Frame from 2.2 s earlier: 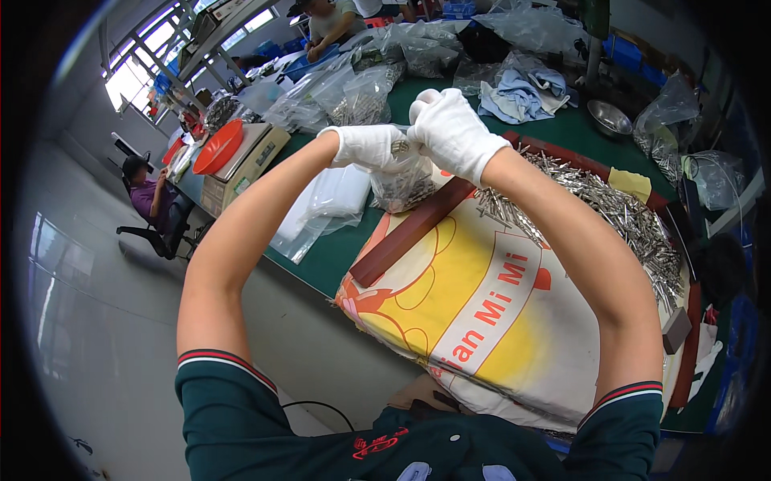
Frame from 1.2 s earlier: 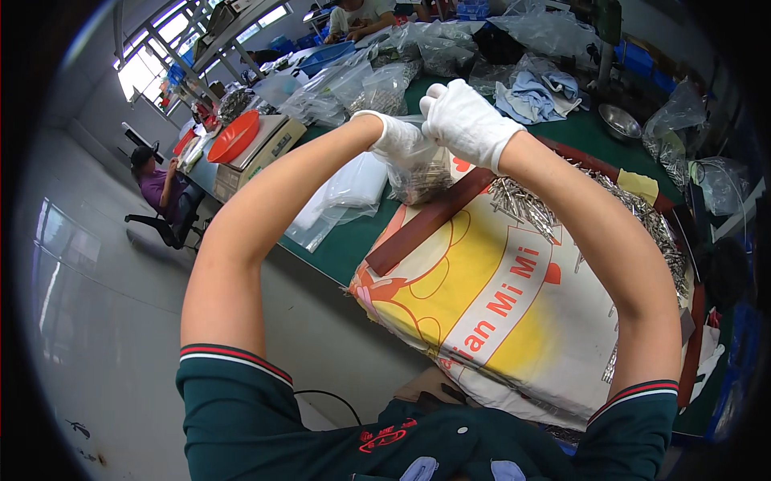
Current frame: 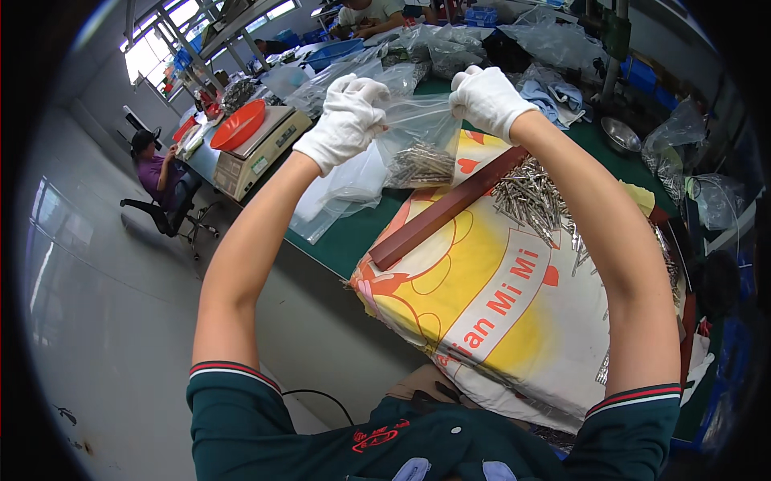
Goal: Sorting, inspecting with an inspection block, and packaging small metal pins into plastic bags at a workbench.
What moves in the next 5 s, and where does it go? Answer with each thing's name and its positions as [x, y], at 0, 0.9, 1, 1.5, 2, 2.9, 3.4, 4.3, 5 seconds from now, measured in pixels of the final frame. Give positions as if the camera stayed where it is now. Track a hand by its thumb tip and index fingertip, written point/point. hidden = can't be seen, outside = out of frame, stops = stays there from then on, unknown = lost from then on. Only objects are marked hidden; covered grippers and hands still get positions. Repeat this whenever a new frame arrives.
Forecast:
bunch of metal pins: [604, 368] [604, 368] [604, 368] [627, 365] [612, 362] [572, 342] [568, 344] [557, 343] [567, 340]
left hand: [375, 139]/[374, 134] [348, 243]/[350, 221] [404, 291]/[400, 259] [530, 384]/[553, 328] [528, 384]/[550, 329] [512, 339]/[525, 320] [512, 339]/[525, 320] [538, 362]/[555, 331] [569, 352]/[574, 332]
right hand: [455, 115]/[455, 115] [669, 285]/[655, 249] [687, 343]/[686, 305] [610, 407]/[641, 357] [584, 404]/[606, 341] [625, 350]/[625, 340] [622, 347]/[620, 337] [573, 361]/[592, 321] [575, 357]/[601, 319]

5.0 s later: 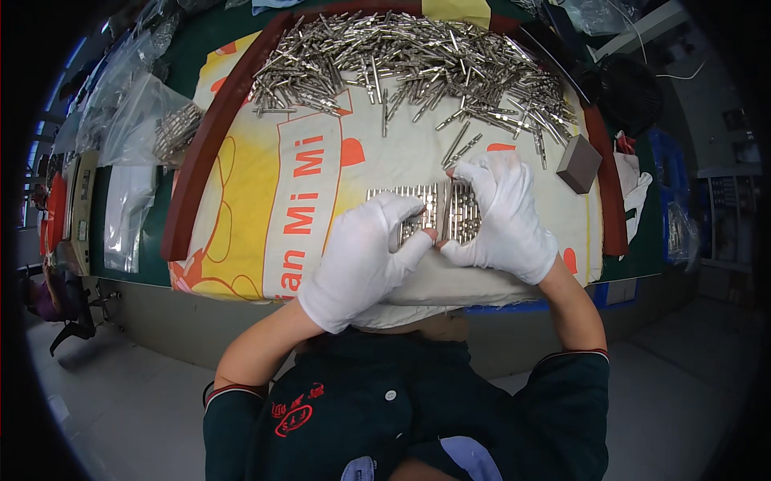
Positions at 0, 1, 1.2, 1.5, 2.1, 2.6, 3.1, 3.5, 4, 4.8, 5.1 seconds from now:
dark gray inspection block: [579, 164] [577, 168] [545, 163] [568, 158] [567, 253] [582, 188] [579, 175] [586, 165] [568, 149] [425, 234] [462, 177]
single metal pin: [436, 212] [438, 144] [442, 152] [498, 206] [551, 226] [524, 198] [342, 158] [320, 179] [329, 182] [372, 205] [384, 215]
left hand: [423, 238]/[420, 209] [409, 162]/[419, 164] [412, 167]/[419, 170] [454, 200]/[464, 195] [509, 220]/[509, 225] [470, 199]/[479, 200] [334, 184]/[355, 183] [318, 198]/[340, 197] [326, 205]/[349, 206] [353, 215]/[364, 217] [355, 226]/[365, 214]
right hand: [443, 237]/[455, 175] [569, 190]/[587, 142] [538, 203]/[549, 133] [543, 207]/[552, 134] [553, 273]/[574, 212] [569, 205]/[588, 163] [576, 202]/[581, 151] [588, 186]/[598, 138] [578, 187]/[579, 137] [466, 251]/[424, 207] [472, 218]/[451, 161]

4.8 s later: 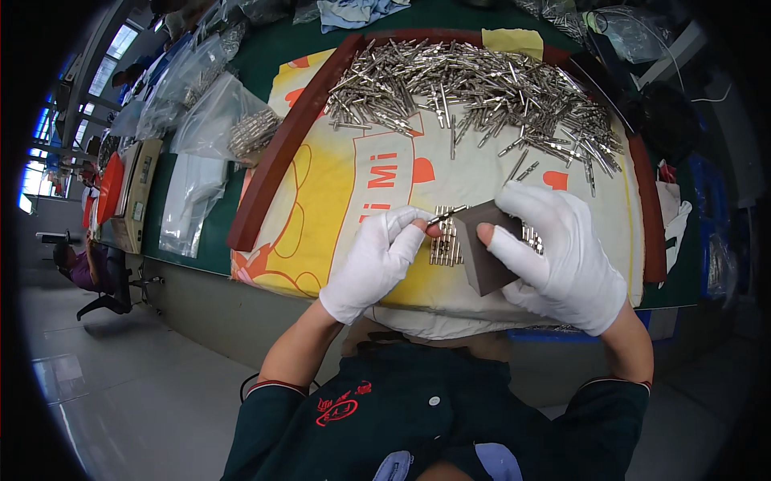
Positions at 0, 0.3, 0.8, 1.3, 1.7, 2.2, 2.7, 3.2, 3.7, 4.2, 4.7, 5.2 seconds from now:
dark gray inspection block: [488, 247] [522, 197] [533, 167] [505, 196] [577, 176] [627, 209] stops
bunch of metal pins: [455, 240] [455, 240] [455, 240] [455, 240] [455, 240] [455, 240] [487, 233] [470, 232] [464, 232] [464, 232] [458, 231] [415, 223]
single metal pin: [446, 215] [456, 225] [475, 253] [478, 247] [496, 296] [420, 213] [424, 228] [407, 228] [407, 228] [407, 228] hidden hidden
left hand: [422, 227]/[431, 230] [423, 237]/[433, 226] [434, 246]/[434, 245] [442, 246]/[439, 272] [446, 281]/[447, 281] [411, 237]/[409, 214] [415, 264]/[409, 240] [387, 241]/[391, 228] [389, 243]/[391, 228] [382, 244]/[386, 227] [400, 235]/[391, 227] [389, 210]/[388, 196]
right hand: [521, 266]/[489, 221] [528, 236]/[513, 182] [531, 200]/[525, 145] [525, 224]/[509, 166] [580, 212]/[579, 160] [643, 248]/[651, 203] [524, 276]/[547, 204] [471, 307]/[491, 212] [556, 229]/[549, 212] [545, 223]/[540, 211] [528, 221]/[522, 212] [445, 222]/[440, 213]

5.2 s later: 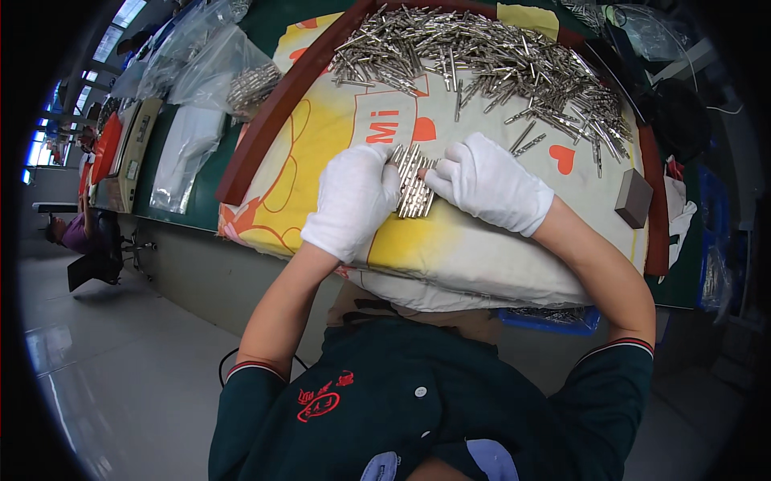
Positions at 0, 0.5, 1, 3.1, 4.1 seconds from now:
bunch of metal pins: [413, 183] [416, 164] [408, 156] [445, 154] [450, 153]
left hand: [388, 168]/[387, 154] [407, 189]/[385, 167] [381, 160]/[381, 138] [464, 175]/[471, 155] [460, 173]/[477, 152]
right hand: [445, 185]/[440, 175] [427, 184]/[428, 181] [452, 148]/[445, 137] [456, 167]/[461, 108] [458, 168]/[456, 119]

